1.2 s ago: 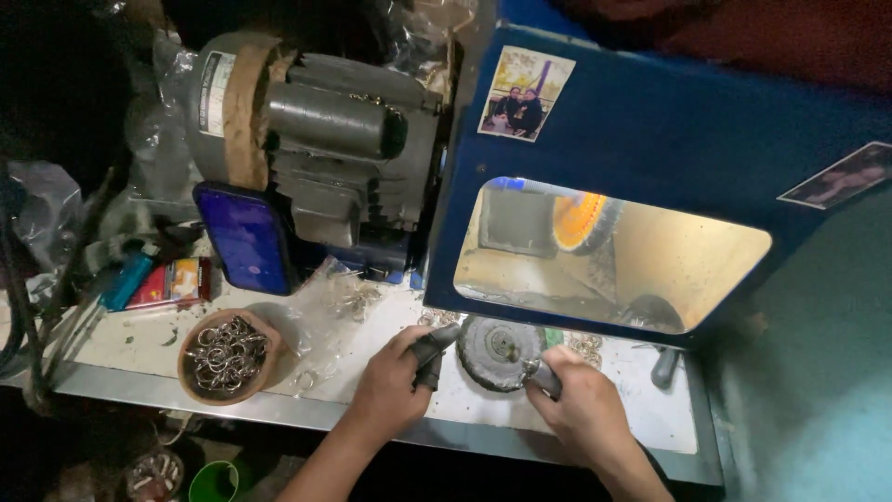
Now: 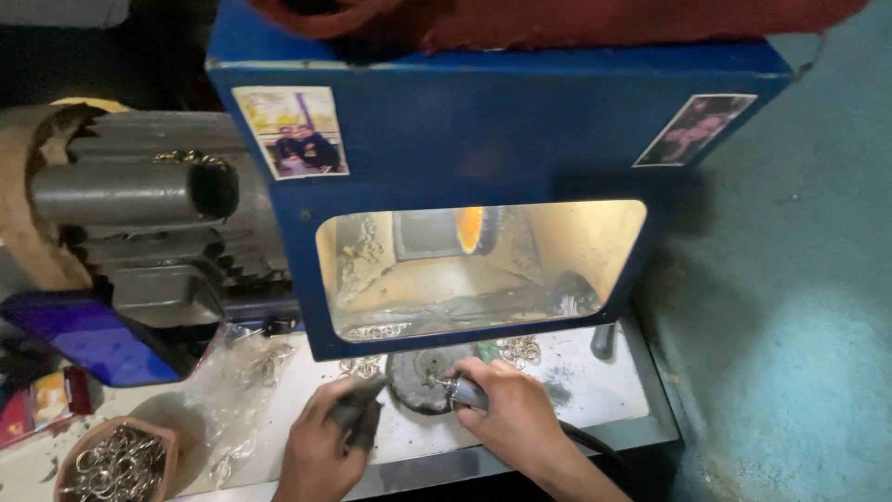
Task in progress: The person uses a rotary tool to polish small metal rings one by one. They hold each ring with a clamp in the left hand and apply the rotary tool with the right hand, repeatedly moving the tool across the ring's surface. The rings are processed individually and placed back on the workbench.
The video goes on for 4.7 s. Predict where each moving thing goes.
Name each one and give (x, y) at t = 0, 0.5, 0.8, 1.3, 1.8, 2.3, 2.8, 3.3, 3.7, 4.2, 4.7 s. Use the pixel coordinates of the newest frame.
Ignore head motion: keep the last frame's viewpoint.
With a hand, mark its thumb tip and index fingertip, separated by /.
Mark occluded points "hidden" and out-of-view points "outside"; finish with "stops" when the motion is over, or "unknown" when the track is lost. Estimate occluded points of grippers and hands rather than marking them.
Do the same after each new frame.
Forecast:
grey rotary tool handpiece: (468, 393) (487, 383) (491, 381) (562, 378) (560, 358) (503, 406) (504, 390) (491, 386) (491, 383) (490, 375) (501, 371)
small metal ring: hidden hidden hidden hidden hidden hidden hidden (446, 396) (455, 391) (459, 385) (462, 379)
left hand: (375, 421)/(368, 384) (438, 438)/(440, 397) (437, 423)/(448, 391) (466, 414)/(445, 402) (464, 418)/(441, 403) (456, 417)/(447, 402) (445, 421)/(445, 401) (419, 417)/(436, 382) (437, 410)/(430, 387) (440, 406)/(428, 397) (441, 411)/(426, 397)
right hand: (467, 409)/(449, 377) (470, 401)/(478, 351) (469, 400)/(484, 349) (528, 389)/(549, 347) (529, 375)/(553, 344) (486, 421)/(477, 374) (484, 412)/(481, 362) (474, 404)/(468, 360) (476, 400)/(472, 352) (468, 390)/(476, 349) (480, 387)/(489, 346)

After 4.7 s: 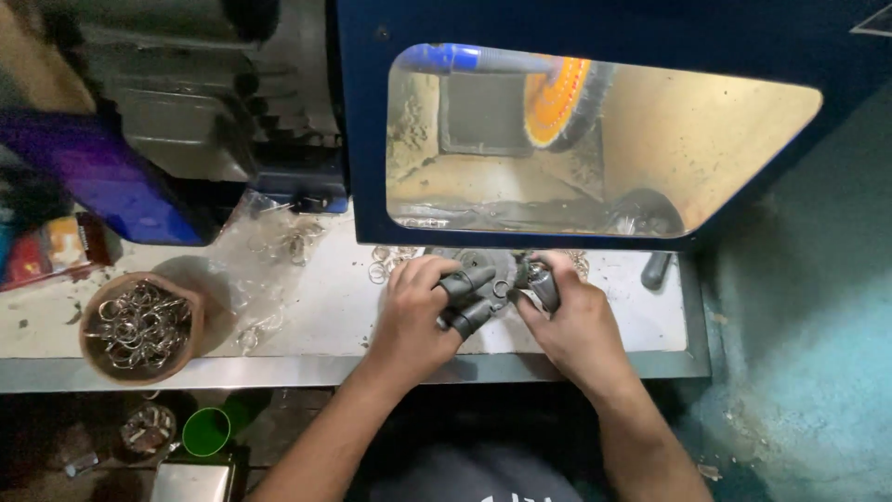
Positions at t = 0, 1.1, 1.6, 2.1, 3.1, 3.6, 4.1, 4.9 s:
grey rotary tool handpiece: (544, 286) (551, 297) (577, 283) (547, 318) (536, 310) (537, 307) (536, 307) (607, 300)
small metal ring: (499, 289) hidden hidden (505, 305) (505, 308) (506, 308) (506, 308) hidden
left hand: (472, 318)/(458, 302) (478, 315)/(481, 308) (485, 312)/(480, 307) (473, 318)/(483, 304) (469, 314)/(484, 312) stops
right hand: (518, 299)/(534, 258) (524, 303)/(562, 270) (564, 287)/(577, 267) (527, 327)/(550, 303) (517, 319)/(531, 300) (518, 317)/(532, 301) (517, 315)/(531, 299) (589, 295)/(615, 291)

